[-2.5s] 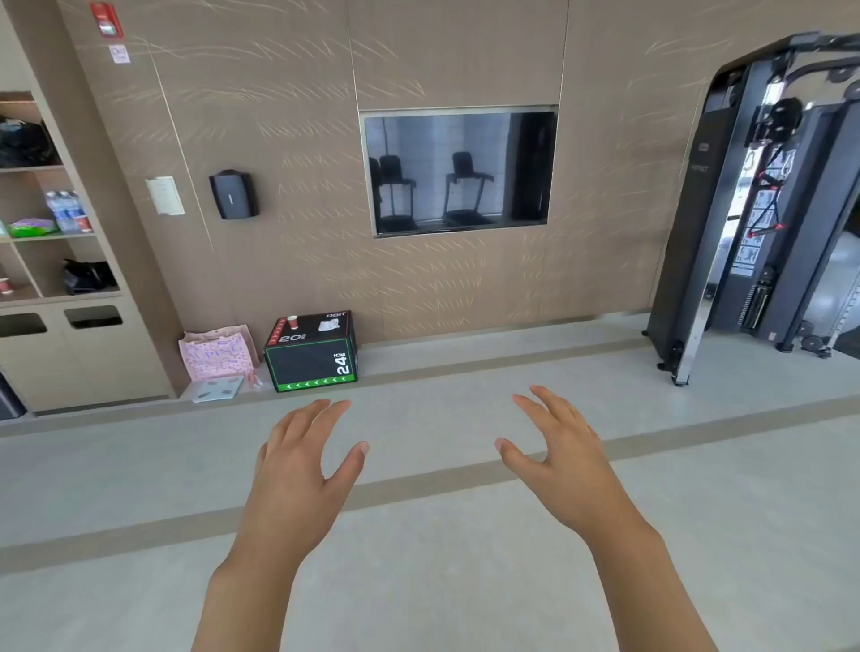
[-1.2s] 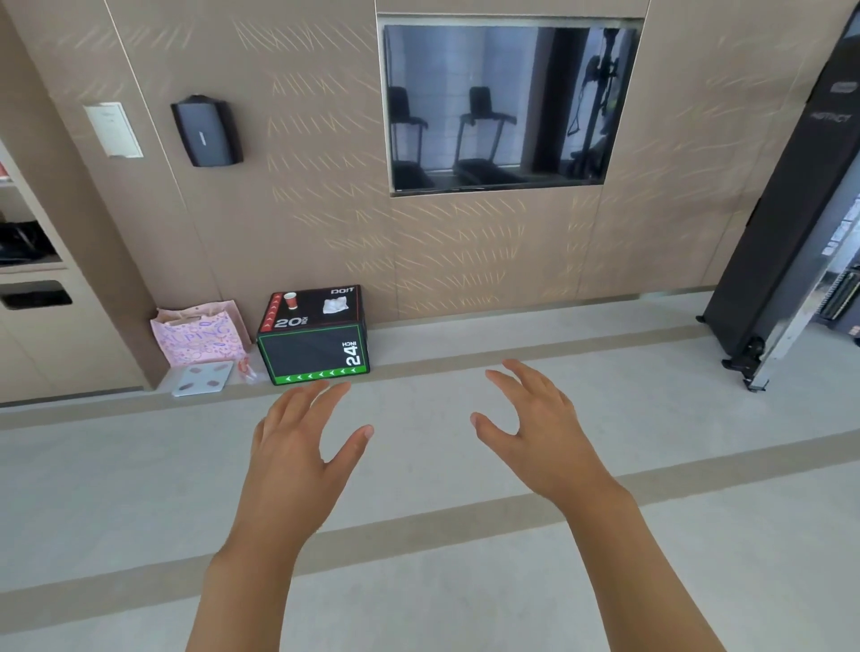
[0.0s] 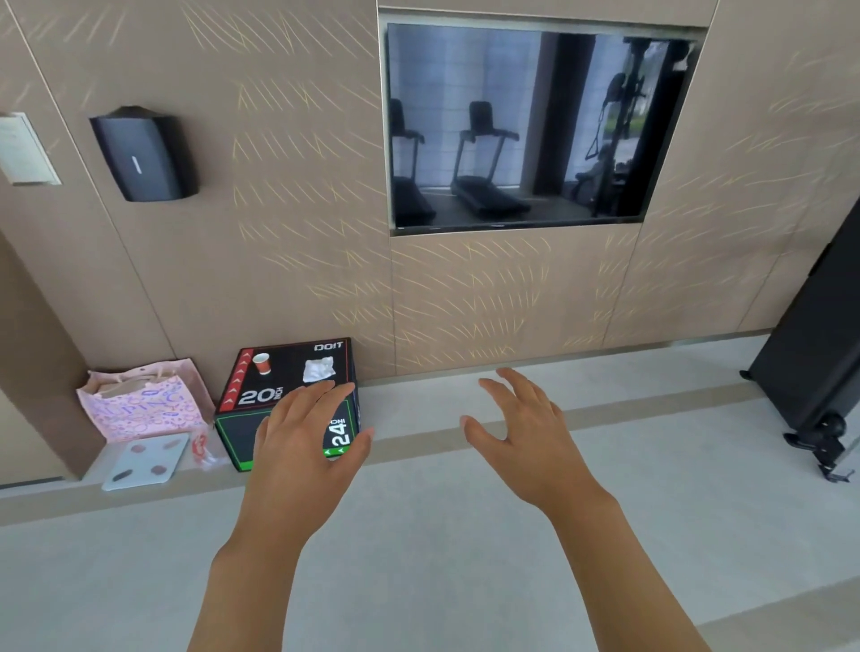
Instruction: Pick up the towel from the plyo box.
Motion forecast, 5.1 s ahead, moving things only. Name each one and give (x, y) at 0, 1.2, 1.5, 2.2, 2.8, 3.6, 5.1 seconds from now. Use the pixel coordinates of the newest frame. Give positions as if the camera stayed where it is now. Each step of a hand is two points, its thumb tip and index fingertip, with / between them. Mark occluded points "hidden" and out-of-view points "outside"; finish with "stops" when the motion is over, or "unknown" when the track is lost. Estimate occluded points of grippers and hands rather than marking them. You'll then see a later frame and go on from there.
left hand: (366, 427)/(350, 383) (338, 273)/(327, 263) (326, 258)/(313, 251) (265, 237)/(260, 235) (263, 254)/(256, 251) (291, 318)/(286, 314) (293, 358)/(290, 358)
right hand: (467, 413)/(481, 377) (381, 269)/(385, 259) (362, 260)/(364, 252) (293, 244)/(298, 239) (285, 258)/(289, 257) (304, 316)/(308, 316) (307, 365)/(312, 365)

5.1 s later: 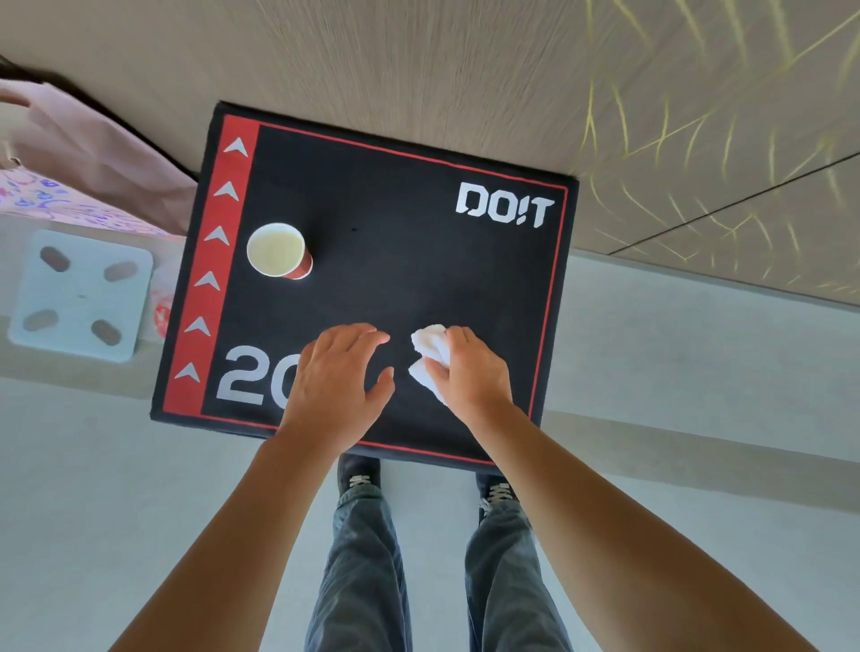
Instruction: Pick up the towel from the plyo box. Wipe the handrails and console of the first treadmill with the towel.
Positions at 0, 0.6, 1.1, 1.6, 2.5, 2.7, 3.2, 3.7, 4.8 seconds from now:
small white towel: (431, 360) (823, 412) hidden hidden hidden hidden hidden hidden hidden
right hand: (430, 351)/(446, 339) outside unknown

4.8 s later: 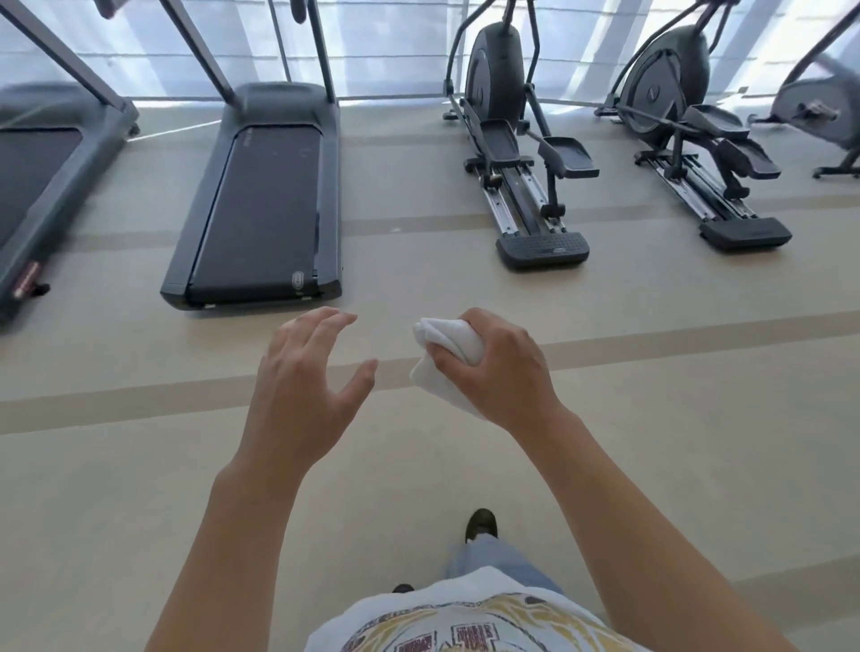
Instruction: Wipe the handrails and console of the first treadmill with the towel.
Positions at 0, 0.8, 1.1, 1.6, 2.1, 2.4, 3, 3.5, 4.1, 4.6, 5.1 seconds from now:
small white towel: (446, 358) (387, 163) (385, 132) (339, 81) (309, 46) (317, 38) (359, 5) outside outside outside outside
left hand: (370, 362)/(351, 320) (342, 156)/(328, 141) (351, 128)/(339, 116) (299, 66)/(293, 55) (273, 28)/(269, 21) (283, 22)/(278, 16) outside outside outside outside (302, 2)/outside
right hand: (432, 340)/(464, 346) (378, 153)/(397, 158) (377, 122)/(392, 128) (333, 72)/(346, 78) (303, 36)/(316, 43) (312, 30)/(324, 35) outside/(363, 1) outside outside outside outside

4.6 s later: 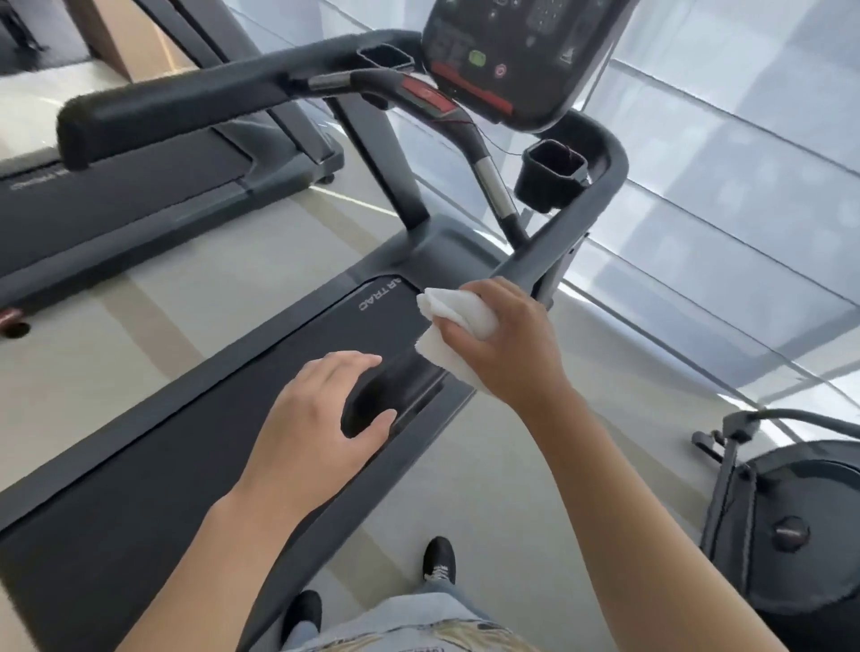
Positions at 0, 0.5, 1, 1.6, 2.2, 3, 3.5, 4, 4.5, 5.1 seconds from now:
small white towel: (454, 328) (347, 389) (419, 327) (389, 350) (356, 392) (453, 331) (435, 333) (490, 279) (466, 295) (375, 360)
left hand: (387, 409)/(378, 362) (367, 441)/(352, 413) (363, 434)/(351, 405) (361, 438)/(352, 404) (372, 429)/(353, 408) (425, 355)/(422, 336) (410, 341)/(436, 354) (424, 342)/(420, 333) (393, 406)/(378, 378) (370, 440)/(353, 408)
right hand: (443, 318)/(453, 301) (341, 398)/(378, 389) (405, 307)/(445, 321) (375, 331)/(413, 340) (347, 377)/(384, 374) (460, 323)/(472, 318) (432, 330)/(458, 343) (486, 268)/(508, 284) (453, 284)/(491, 297) (352, 353)/(401, 351)

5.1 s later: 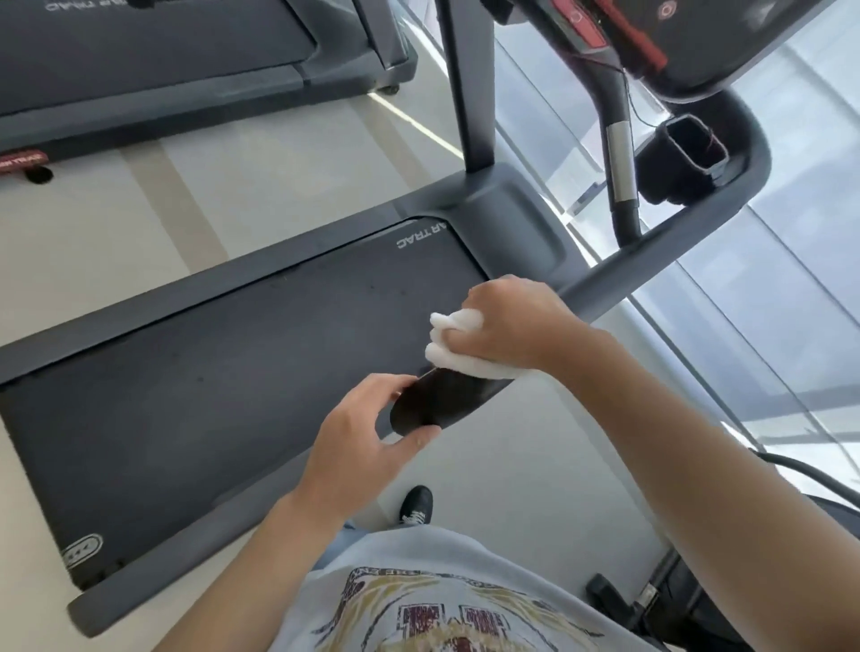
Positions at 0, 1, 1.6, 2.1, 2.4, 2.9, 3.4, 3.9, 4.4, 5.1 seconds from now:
small white towel: (461, 344) (555, 294) (497, 332) (544, 303) (479, 355) (586, 280) (567, 300) (670, 224) (660, 243) (605, 296)
left hand: (433, 428)/(420, 388) (477, 340)/(484, 340) (470, 338)/(478, 367) (468, 346)/(475, 367) (438, 361)/(446, 393) (483, 335)/(482, 378) (539, 296)/(534, 337) (597, 257)/(602, 299) (608, 269)/(586, 295) (589, 306)/(591, 281)
right hand: (441, 332)/(489, 340) (538, 286)/(571, 278) (468, 319)/(517, 320) (532, 284)/(577, 300) (470, 339)/(508, 344) (584, 261)/(609, 281) (554, 288)/(591, 292) (669, 209)/(692, 224) (666, 224)/(682, 239) (609, 294)/(617, 294)

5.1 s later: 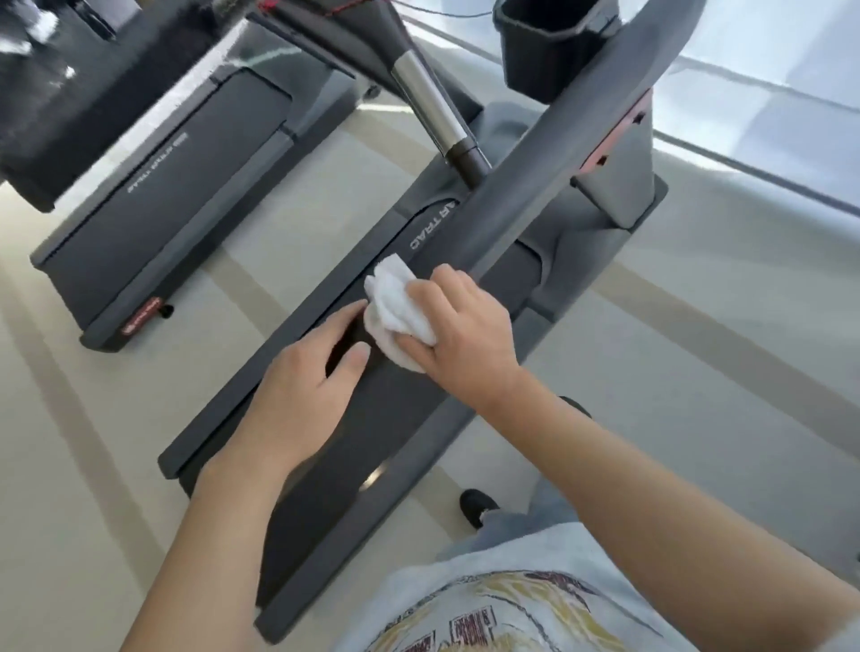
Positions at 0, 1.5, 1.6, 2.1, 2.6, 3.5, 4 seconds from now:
small white towel: (396, 311) (206, 489) (227, 461) (218, 485) (199, 506) (463, 214) (554, 101)
left hand: (359, 339)/(373, 300) (272, 506)/(233, 487) (270, 511)/(220, 480) (256, 530)/(231, 500) (229, 523)/(217, 499) (431, 246)/(425, 238) (465, 191)/(465, 196)
right hand: (396, 308)/(423, 296) (201, 479)/(223, 458) (216, 452)/(234, 424) (208, 476)/(234, 462) (189, 507)/(207, 482) (449, 197)/(494, 187) (544, 79)/(585, 79)

